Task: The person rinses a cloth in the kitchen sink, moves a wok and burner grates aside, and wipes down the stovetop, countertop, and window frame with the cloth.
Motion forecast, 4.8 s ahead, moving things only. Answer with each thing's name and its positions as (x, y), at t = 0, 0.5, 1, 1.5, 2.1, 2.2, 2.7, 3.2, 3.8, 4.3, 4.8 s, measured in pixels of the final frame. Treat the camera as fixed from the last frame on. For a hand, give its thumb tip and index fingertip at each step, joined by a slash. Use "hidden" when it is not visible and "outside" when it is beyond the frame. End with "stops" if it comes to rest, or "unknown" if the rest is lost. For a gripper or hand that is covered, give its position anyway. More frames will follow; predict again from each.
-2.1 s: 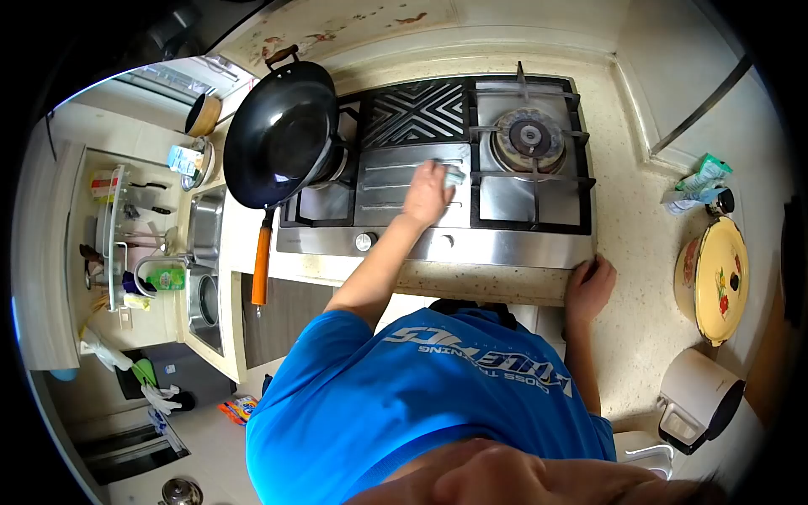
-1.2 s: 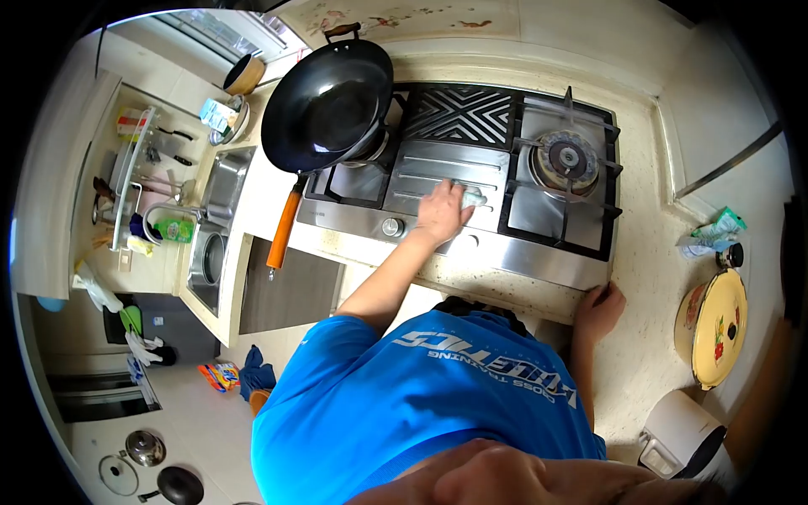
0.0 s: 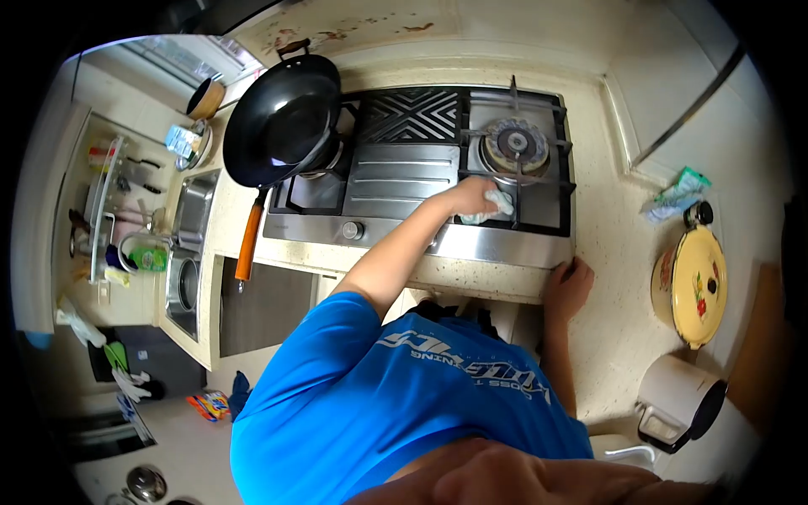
light blue and white cleaning cloth: (492, 205) (400, 270) (259, 353) (223, 334) (186, 318) (182, 302) (195, 285) stops
left hand: (494, 212)/(494, 196) (404, 261)/(420, 251) (244, 345)/(259, 336) (222, 345)/(214, 329) (182, 330)/(178, 323) (175, 314)/(171, 308) (197, 295)/(197, 294) stops
right hand: (565, 263)/(577, 259) (570, 265)/(578, 260) (324, 334)/(322, 329) (219, 316)/(222, 327) (181, 301)/(187, 302) (180, 287)/(187, 288) (195, 281)/(190, 273) (175, 279)/(171, 278) (166, 288)/(162, 284) (132, 266)/(135, 258) (115, 285)/(118, 271)

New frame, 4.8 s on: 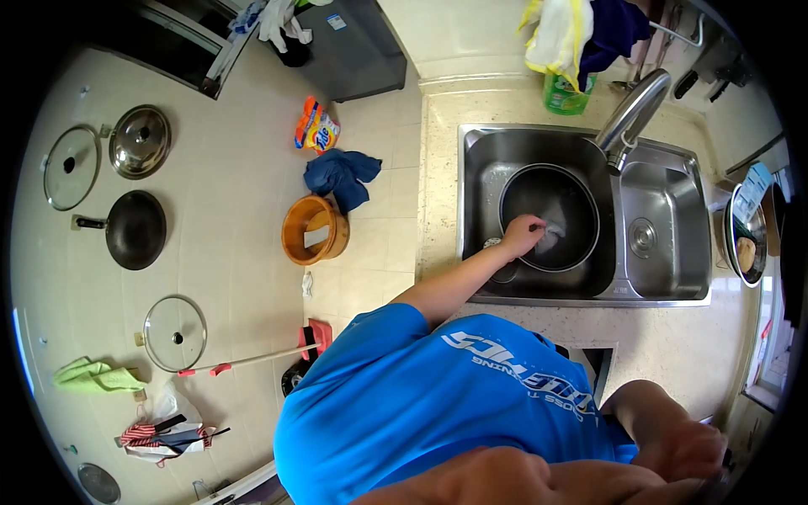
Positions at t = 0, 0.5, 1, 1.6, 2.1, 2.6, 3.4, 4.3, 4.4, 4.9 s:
left hand: (542, 232)/(543, 225) (543, 231)/(543, 222) (543, 202)/(545, 193) (561, 202)/(558, 197) stops
right hand: (647, 477)/(677, 449) (692, 451)/(716, 425) (551, 227)/(560, 207) (511, 236)/(496, 241) (536, 228)/(512, 224) (513, 235)/(490, 237) (520, 235)/(495, 236) (521, 237)/(489, 233) (501, 236)/(483, 240) (501, 242)/(494, 253)

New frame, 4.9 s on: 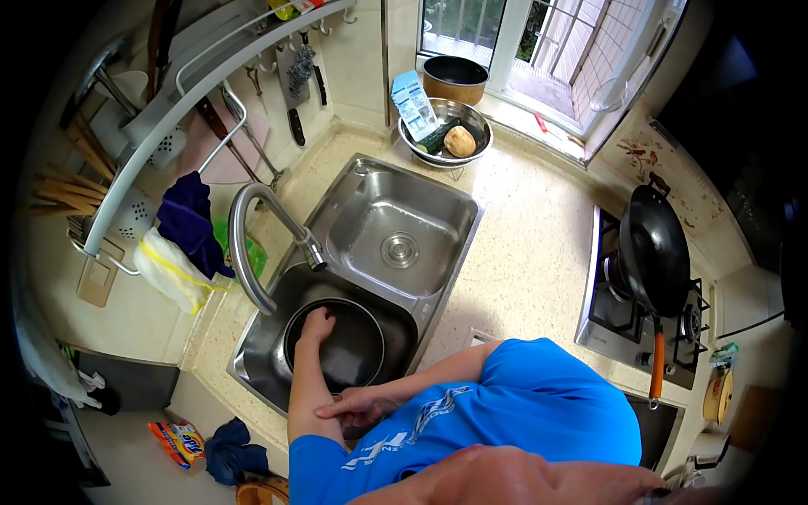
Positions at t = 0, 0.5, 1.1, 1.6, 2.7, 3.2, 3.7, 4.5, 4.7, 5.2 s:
left hand: (333, 318)/(327, 314) (313, 344)/(306, 339) (309, 348)/(320, 338) (314, 348)/(318, 347) (315, 347)/(325, 337) (319, 351)/(322, 339) (299, 347)/(312, 338) (315, 347)/(330, 339) (313, 348)/(323, 343) (317, 337)/(320, 332)
right hand: (324, 413)/(333, 420) (335, 360)/(327, 343) (308, 385)/(319, 378) (333, 333)/(343, 328) (335, 352)/(329, 336) (311, 347)/(314, 343) (332, 349)/(336, 344) (318, 357)/(318, 352) (308, 360)/(313, 357) (328, 323)/(308, 356)

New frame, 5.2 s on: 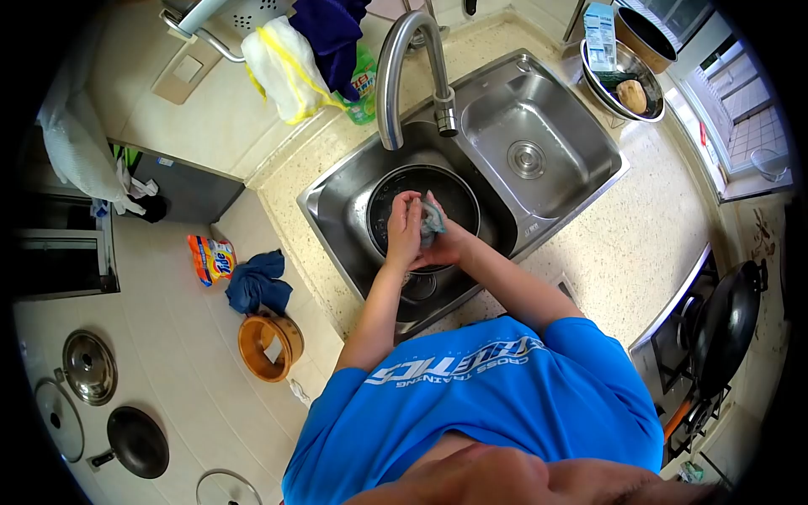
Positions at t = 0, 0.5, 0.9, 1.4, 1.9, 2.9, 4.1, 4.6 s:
light blue and white cleaning cloth: (429, 223) (406, 227) (406, 233) (410, 211) (422, 231) hidden (424, 247) (467, 298)
left hand: (416, 201)/(421, 198) (388, 213)/(429, 193) (417, 220)/(413, 217) (426, 198)/(432, 196) (412, 202)/(414, 199) (416, 202)/(429, 209) (408, 234)/(412, 229) (450, 295)/(456, 278)
right hand: (433, 193)/(395, 217) (405, 221)/(401, 240) (411, 242)/(413, 244) (403, 250)/(410, 241) (414, 243)/(418, 224) (390, 260)/(395, 242) (426, 262)/(432, 231) (490, 283)/(472, 302)

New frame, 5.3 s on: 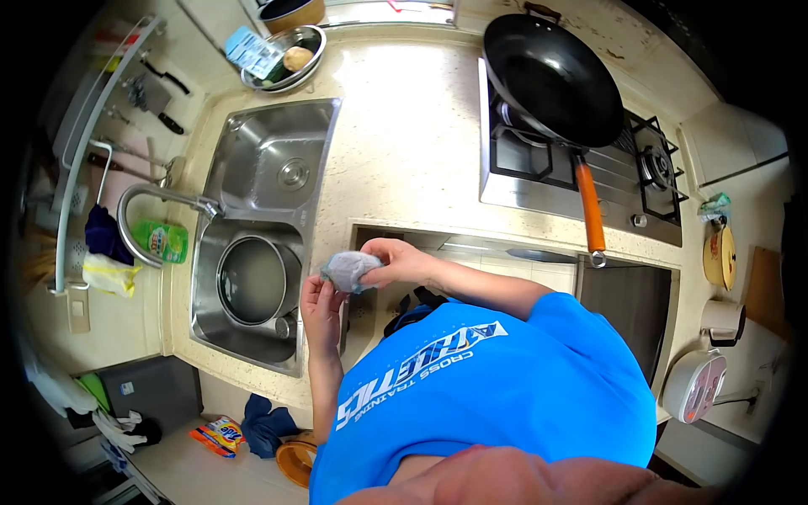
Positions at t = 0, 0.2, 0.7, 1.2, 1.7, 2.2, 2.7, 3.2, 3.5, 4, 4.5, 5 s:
light blue and white cleaning cloth: (350, 270) (402, 252) (438, 199) (454, 192) (454, 105) (459, 99) (427, 48) (439, 107) (379, 46) (424, 135) (361, 78) (377, 137)
left hand: (326, 281)/(329, 276) (366, 259)/(363, 257) (395, 192)/(399, 194) (466, 208)/(465, 196) (458, 109)/(457, 98) (466, 111)/(471, 98) (436, 50)/(431, 40) (444, 120)/(444, 105) (394, 44)/(384, 40) (432, 150)/(434, 132) (375, 80)/(364, 73) (387, 146)/(379, 128)
right hand: (363, 281)/(359, 264) (422, 247)/(419, 239) (528, 208)/(523, 209) (538, 209)/(539, 213) (534, 207)/(538, 209) (535, 210)/(538, 211) (536, 222)/(538, 223) (537, 218)/(539, 217) (537, 219)/(538, 219) (537, 227)/(539, 227) (535, 221)/(537, 222) (534, 211)/(536, 212)

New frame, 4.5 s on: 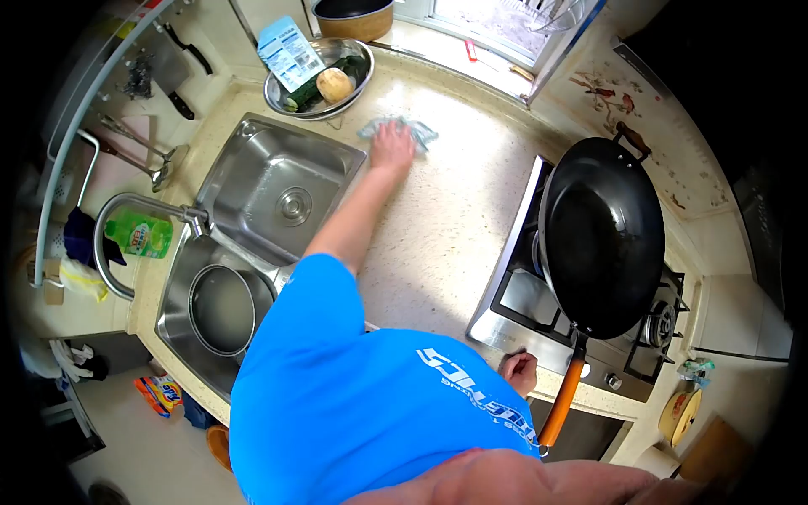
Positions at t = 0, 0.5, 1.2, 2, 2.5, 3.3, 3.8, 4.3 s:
light blue and white cleaning cloth: (399, 131) (387, 226) (340, 267) (340, 268) (285, 371) (274, 414) (263, 429) (207, 396)
left hand: (413, 141)/(405, 126) (395, 241)/(394, 217) (345, 282)/(339, 258) (345, 278)/(339, 257) (293, 378)/(279, 366) (283, 424)/(271, 408) (275, 439)/(265, 428) (214, 399)/(200, 394)
right hand: (514, 356)/(516, 358) (517, 355)/(518, 357) (516, 355)/(518, 357) (505, 359)/(507, 363) (500, 362)/(504, 363) (507, 356)/(512, 355) (286, 401)/(285, 398) (256, 391)/(258, 391)

